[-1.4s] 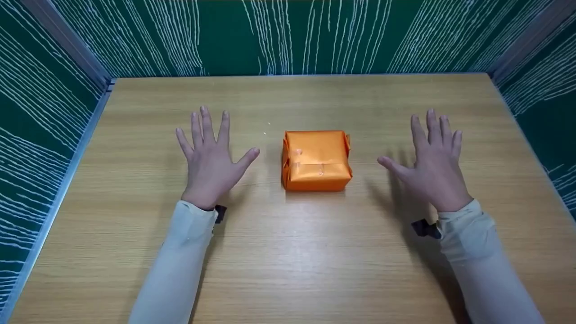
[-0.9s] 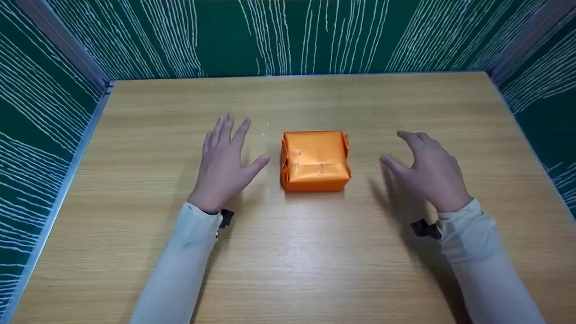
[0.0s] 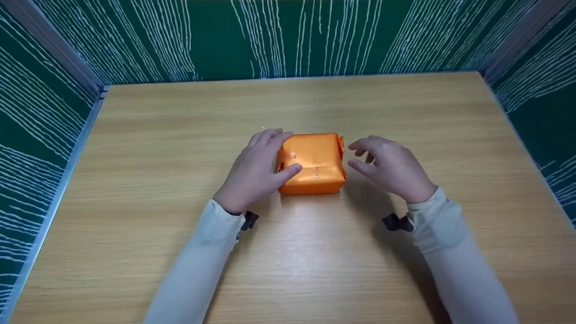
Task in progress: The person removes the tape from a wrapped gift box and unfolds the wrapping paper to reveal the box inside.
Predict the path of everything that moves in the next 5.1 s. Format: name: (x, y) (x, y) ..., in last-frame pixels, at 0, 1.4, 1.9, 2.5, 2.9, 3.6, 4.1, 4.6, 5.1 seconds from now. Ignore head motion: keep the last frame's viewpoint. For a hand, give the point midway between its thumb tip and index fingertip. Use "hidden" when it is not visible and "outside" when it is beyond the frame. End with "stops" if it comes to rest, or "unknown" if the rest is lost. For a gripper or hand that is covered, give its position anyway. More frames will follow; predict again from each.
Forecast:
left hand: (308, 149) (325, 164) stops
right hand: (361, 156) (348, 165) (347, 169) (347, 169) (347, 169) (348, 167) stops

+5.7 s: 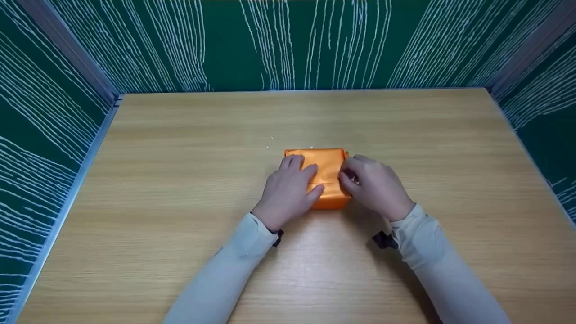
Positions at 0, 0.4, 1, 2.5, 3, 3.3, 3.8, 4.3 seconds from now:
right hand: (352, 174) (352, 174) (352, 175) (359, 171) (365, 172) (371, 172) (375, 174) (379, 179)

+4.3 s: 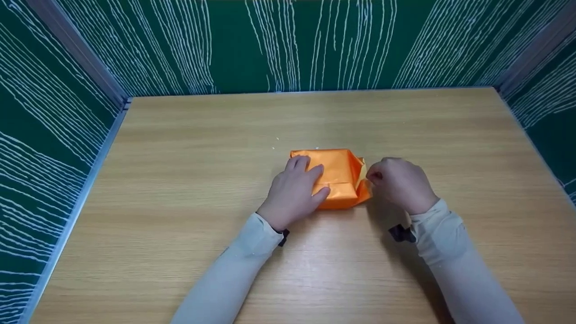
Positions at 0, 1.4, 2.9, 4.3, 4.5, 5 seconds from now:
left hand: (336, 177) (331, 173) (325, 180) stops
right hand: (386, 180) (352, 190) (352, 190) (334, 195) stops

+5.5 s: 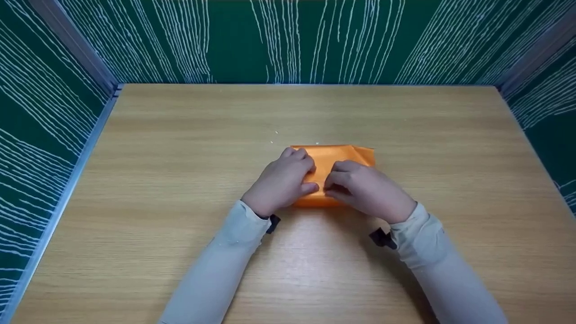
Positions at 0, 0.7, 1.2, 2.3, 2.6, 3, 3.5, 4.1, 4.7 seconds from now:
right hand: (338, 192) (338, 184) (335, 194) (340, 177) (341, 177) (341, 173) (337, 181) (339, 181) (348, 187)

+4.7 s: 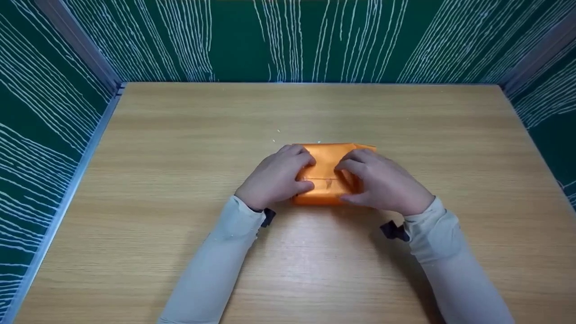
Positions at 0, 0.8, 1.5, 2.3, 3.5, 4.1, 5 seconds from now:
left hand: (326, 174) (313, 159) (319, 167) (319, 166) (317, 164) (316, 163) (310, 166)

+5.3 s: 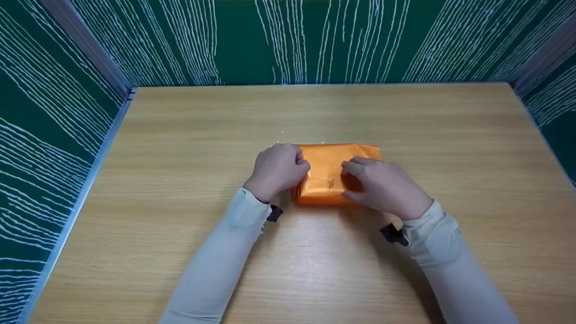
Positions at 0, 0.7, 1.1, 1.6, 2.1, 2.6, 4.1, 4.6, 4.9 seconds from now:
left hand: (309, 165) (304, 166) (300, 166) (295, 161) (323, 181) (321, 183) (292, 180) (283, 184) (275, 188)

